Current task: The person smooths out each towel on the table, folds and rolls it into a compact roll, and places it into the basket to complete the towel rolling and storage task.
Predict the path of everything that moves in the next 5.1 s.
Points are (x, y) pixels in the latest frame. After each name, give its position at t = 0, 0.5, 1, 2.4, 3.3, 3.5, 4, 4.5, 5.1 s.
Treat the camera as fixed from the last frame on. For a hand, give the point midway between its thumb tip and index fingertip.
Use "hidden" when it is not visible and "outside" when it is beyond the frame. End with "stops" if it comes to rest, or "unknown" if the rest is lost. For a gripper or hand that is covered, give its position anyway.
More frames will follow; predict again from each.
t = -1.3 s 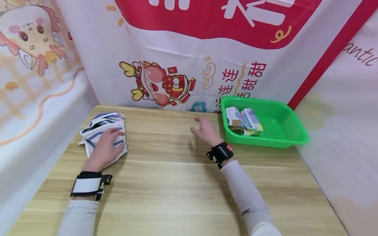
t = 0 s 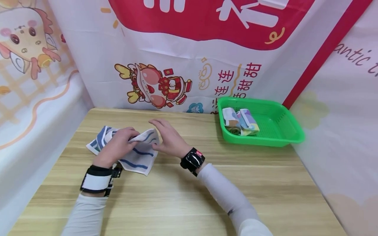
blue and white striped towel: (130, 149) (143, 153) (163, 149) (175, 132) (176, 159) (176, 163) (174, 149) (180, 159) (181, 182)
left hand: (139, 141) (155, 139) (152, 141) (129, 119) (119, 165) (119, 166) (113, 131) (113, 156) (126, 165)
right hand: (148, 134) (156, 136) (174, 124) (212, 104) (222, 162) (221, 172) (228, 142) (237, 158) (230, 175)

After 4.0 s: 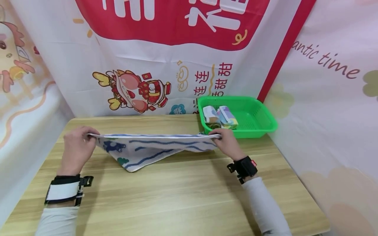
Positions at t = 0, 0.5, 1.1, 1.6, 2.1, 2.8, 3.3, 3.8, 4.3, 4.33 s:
blue and white striped towel: (155, 147) (161, 155) (164, 178) (164, 177) (164, 178) (163, 173) (163, 165) (165, 161) (165, 168) (165, 168)
left hand: (94, 136) (96, 160) (109, 168) (116, 147) (115, 152) (110, 138) (108, 134) (108, 140) (107, 163) (107, 165)
right hand: (207, 137) (216, 150) (212, 167) (205, 140) (201, 144) (210, 146) (213, 135) (217, 134) (219, 158) (219, 160)

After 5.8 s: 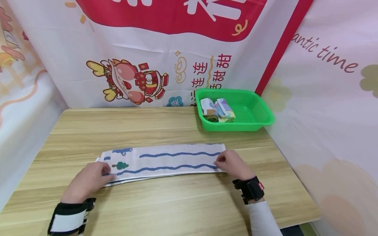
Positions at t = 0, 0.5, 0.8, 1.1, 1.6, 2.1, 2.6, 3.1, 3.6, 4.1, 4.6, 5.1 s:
blue and white striped towel: (162, 162) (163, 162) (169, 158) (178, 156) (189, 155) (191, 155) (189, 155) (184, 155) (179, 155) (173, 156) (170, 156) (163, 157)
left hand: (112, 174) (121, 165) (130, 162) (139, 158) (149, 155) (148, 157) (148, 157) (147, 155) (147, 156) (149, 153) (155, 145) (164, 138)
right hand: (212, 164) (208, 158) (214, 154) (221, 152) (233, 150) (243, 150) (235, 154) (223, 146) (204, 133) (185, 126) (173, 127) (157, 131)

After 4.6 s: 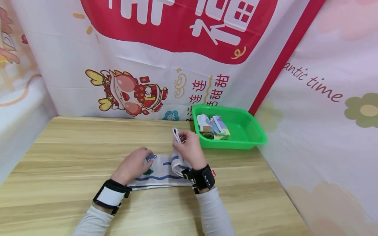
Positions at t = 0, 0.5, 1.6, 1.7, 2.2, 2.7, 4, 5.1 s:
blue and white striped towel: (167, 170) (161, 171) (159, 168) (158, 167) (155, 169) (156, 169) (151, 158) (157, 158)
left hand: (152, 158) (163, 152) (133, 159) (130, 160) (123, 163) (146, 170) (146, 162) (154, 175)
right hand: (172, 141) (156, 144) (176, 147) (175, 149) (169, 160) (168, 161) (153, 177) (159, 176)

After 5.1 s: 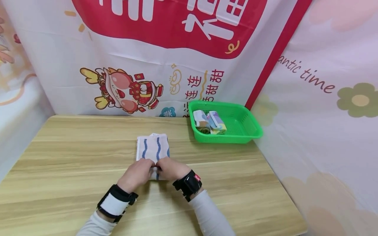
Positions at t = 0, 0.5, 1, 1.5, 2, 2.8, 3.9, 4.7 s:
blue and white striped towel: (153, 153) (152, 152) (152, 150) (157, 152) (154, 152) (153, 152) (153, 156) (152, 162)
left hand: (150, 170) (149, 166) (149, 165) (151, 167) (149, 160) (148, 162) (147, 166) (150, 163)
right hand: (155, 171) (155, 166) (157, 168) (154, 165) (154, 160) (154, 162) (152, 166) (152, 162)

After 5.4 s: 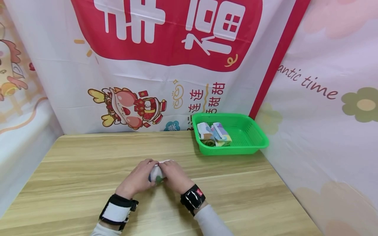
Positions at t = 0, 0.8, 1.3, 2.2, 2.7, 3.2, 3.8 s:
blue and white striped towel: (157, 173) (158, 176) (161, 177) (189, 153) (221, 126) (236, 122) (233, 127)
left hand: (155, 173) (155, 174) (155, 174) (150, 163) (144, 164) (136, 165) (128, 166)
right hand: (158, 171) (159, 175) (159, 176) (190, 150) (221, 125) (235, 124) (234, 131)

